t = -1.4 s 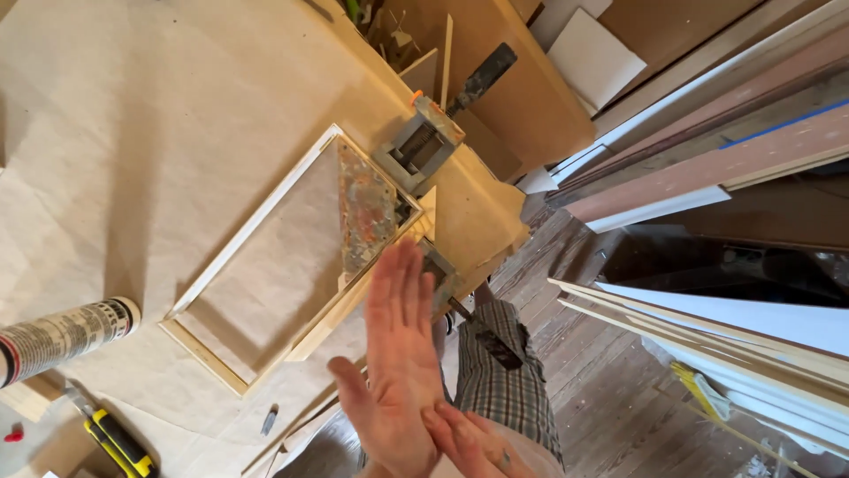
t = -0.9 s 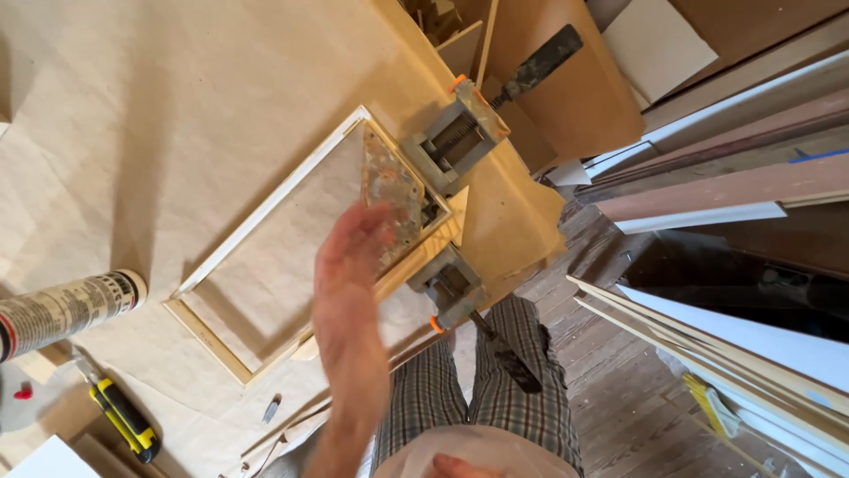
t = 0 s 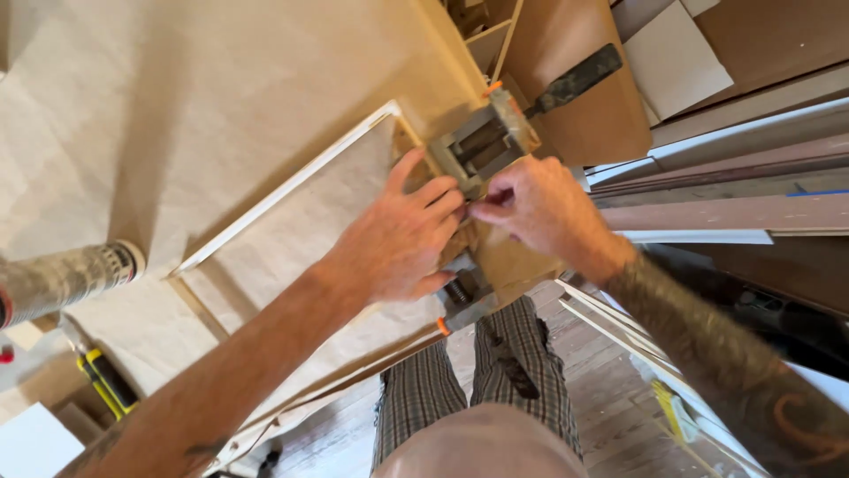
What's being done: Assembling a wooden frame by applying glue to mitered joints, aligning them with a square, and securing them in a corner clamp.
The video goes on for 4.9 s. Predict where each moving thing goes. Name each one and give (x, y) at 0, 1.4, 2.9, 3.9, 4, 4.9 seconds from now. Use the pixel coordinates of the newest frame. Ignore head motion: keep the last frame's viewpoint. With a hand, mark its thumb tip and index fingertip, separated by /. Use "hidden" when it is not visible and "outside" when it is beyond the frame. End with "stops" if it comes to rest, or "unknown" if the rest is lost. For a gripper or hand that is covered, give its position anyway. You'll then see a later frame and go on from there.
black clamp screw handle: (515, 372) (515, 372) (506, 355) (554, 319) stops
left hand: (454, 284)/(443, 219) (449, 274)/(471, 216) (465, 302)/(506, 258) outside outside (293, 394)/(275, 385)
right hand: (471, 215)/(488, 220) (594, 354)/(590, 360) (478, 361)/(498, 379) outside outside (329, 438)/(311, 422)

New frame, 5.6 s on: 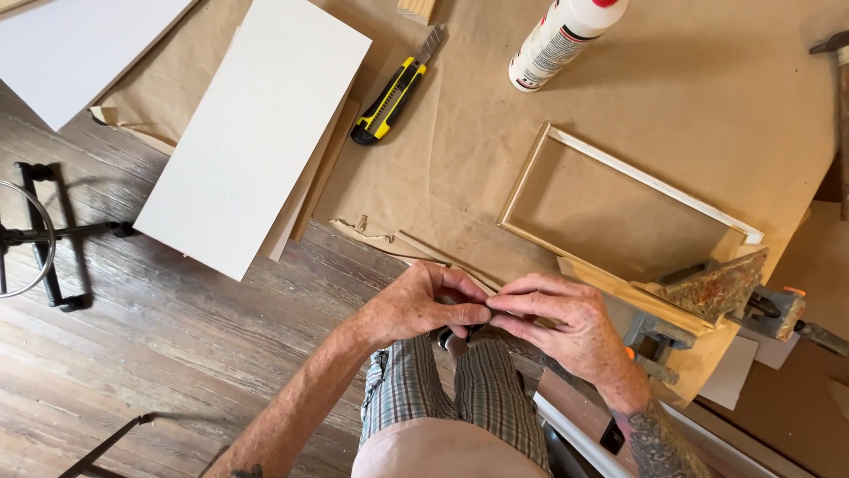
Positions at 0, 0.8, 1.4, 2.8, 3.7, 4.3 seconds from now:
wooden-handled hammer: (842, 113) (842, 113) (842, 113) (842, 113) (823, 268) (806, 405)
small gray strip of brad nails: (483, 311) (502, 316) (448, 261) (460, 238) stops
left hand: (493, 320)/(494, 306) (504, 324)/(509, 318) (476, 263)/(474, 258) (735, 327)/(731, 334) (712, 332)/(725, 337) (710, 327)/(716, 331)
right hand: (491, 316)/(484, 304) (510, 331)/(508, 314) (595, 309)/(587, 299) (737, 326)/(737, 323) outside (778, 473)/(786, 432)

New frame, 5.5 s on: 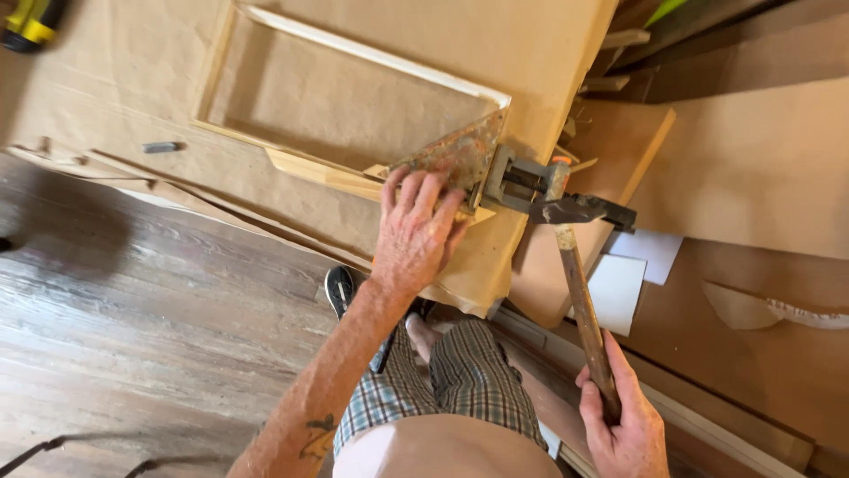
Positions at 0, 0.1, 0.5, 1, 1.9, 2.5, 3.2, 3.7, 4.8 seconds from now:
wooden-handled hammer: (584, 299) (591, 305) (589, 316) (552, 286) (547, 275) (532, 273) (618, 3) outside outside
black clamp screw handle: (383, 351) (383, 351) (383, 351) (383, 351) (383, 351) (383, 351) (383, 351) (383, 351) (389, 322)
left hand: (468, 223)/(459, 190) (467, 240)/(458, 160) (466, 241)/(463, 144) (460, 237)/(456, 138) (452, 240)/(452, 140) (454, 240)/(453, 139) (483, 257)/(477, 196) (437, 295)/(412, 310) (413, 317)/(399, 345)
right hand: (592, 389)/(609, 336) (595, 395)/(614, 344) (589, 398)/(603, 359) (547, 364)/(563, 323) (549, 351)/(558, 315) (548, 345)/(556, 306) (628, 70)/(640, 33) (618, 83)/(620, 60) (586, 216)/(599, 215)

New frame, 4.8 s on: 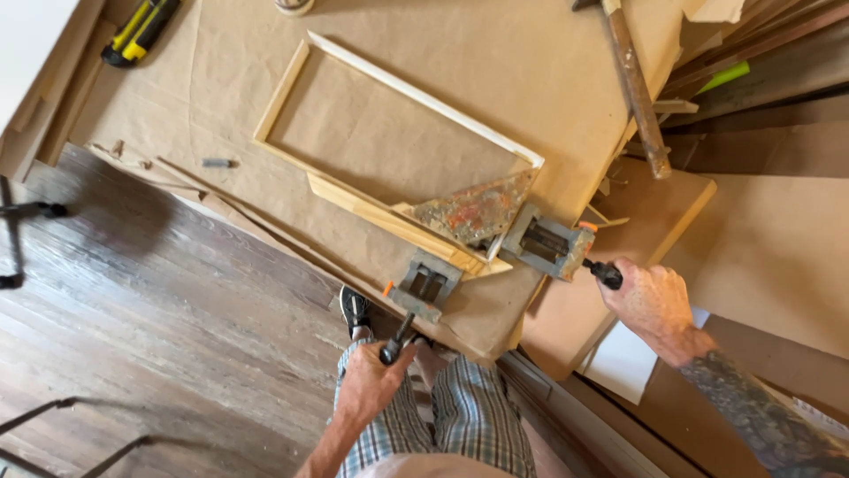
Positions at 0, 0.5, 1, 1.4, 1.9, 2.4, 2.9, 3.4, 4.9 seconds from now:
paint-stained triangular square block: (478, 211) (478, 211) (478, 211) (478, 211) (478, 211) (478, 211) (478, 211) (485, 212) outside
black clamp screw handle: (390, 353) (383, 380) (381, 378) (381, 380) (383, 385) (383, 385) (382, 379) (382, 372) (382, 372)
left hand: (414, 351)/(395, 378) (410, 369)/(397, 369) (374, 374)/(397, 396) (407, 389)/(374, 374) (382, 375)/(397, 380) (376, 368)/(401, 391) (450, 251)/(394, 195) (477, 250)/(458, 189) (262, 179)/(248, 179)
right hand: (603, 280)/(617, 280) (589, 288)/(602, 289) (625, 298)/(619, 282) (643, 263)/(606, 302) (632, 290)/(626, 282) (621, 308)/(633, 285) (643, 295)/(646, 278) (646, 278)/(620, 282) (462, 133)/(466, 110)

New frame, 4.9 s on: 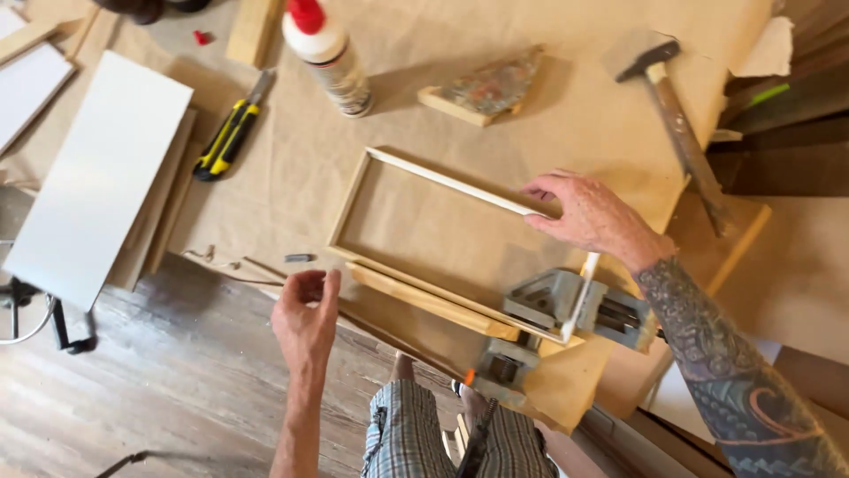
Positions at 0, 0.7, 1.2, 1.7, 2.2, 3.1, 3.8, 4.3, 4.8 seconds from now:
rectangular wooden frame: (464, 243) (467, 232) (528, 191) (493, 170) (489, 184) stops
yellow and black utility knife: (231, 133) (231, 133) (231, 133) (231, 133) (231, 133) (233, 125) outside (577, 420) (555, 424)
left hand: (343, 273)/(328, 272) (343, 226)/(327, 224) (443, 123)/(410, 76) (573, 103)/(592, 93) (545, 128)/(564, 124) (265, 150)/(244, 126) (485, 366)/(491, 315) (485, 356)/(493, 330) (485, 357)/(492, 330)
right hand: (531, 220)/(529, 195) (553, 219)/(541, 206) (609, 305)/(611, 254) (442, 233)/(449, 228) (447, 223)/(444, 226) (418, 252)/(416, 234) (565, 401)/(585, 386) (551, 376)/(566, 359) (545, 381)/(555, 363)

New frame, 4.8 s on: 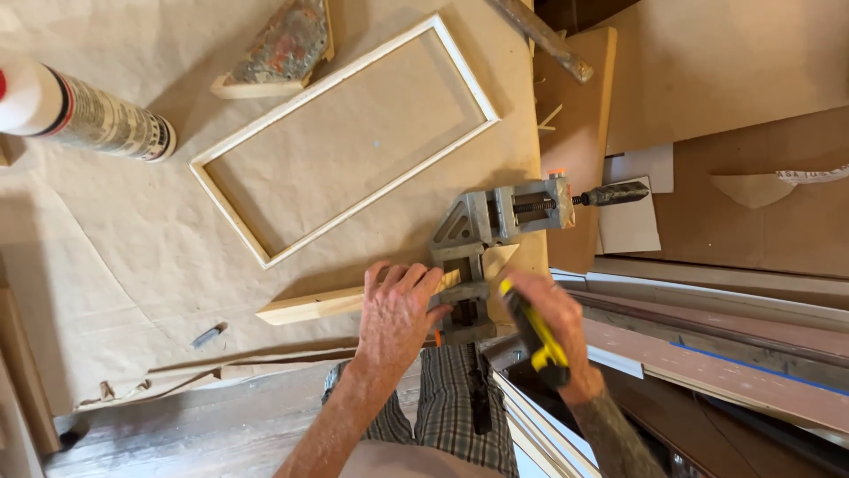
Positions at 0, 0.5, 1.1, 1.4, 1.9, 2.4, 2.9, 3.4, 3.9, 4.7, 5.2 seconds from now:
rectangular wooden frame: (346, 141) (346, 141) (346, 141) (346, 141) (346, 141) (346, 141) (355, 141) (361, 190) (364, 213) stops
yellow and black utility knife: (532, 332) (550, 333) (597, 308) (459, 311) (56, 354) (89, 315) stops
left hand: (444, 313)/(436, 286) (445, 310)/(437, 279) (480, 341)/(463, 309) (332, 368)/(333, 363) outside (144, 299)/(151, 285) (253, 231)/(212, 208) (209, 237)/(186, 201) (220, 255)/(201, 227) (220, 258)/(195, 245) (228, 268)/(211, 251)
right hand: (504, 303)/(504, 281) (505, 315)/(507, 290) (534, 308)/(519, 299) (403, 335)/(390, 319) (93, 343)/(50, 330) (257, 212)/(224, 197) (461, 71)/(465, 52) (493, 162)/(505, 146) (491, 185)/(501, 170) (499, 187)/(504, 173) (495, 187)/(497, 179)

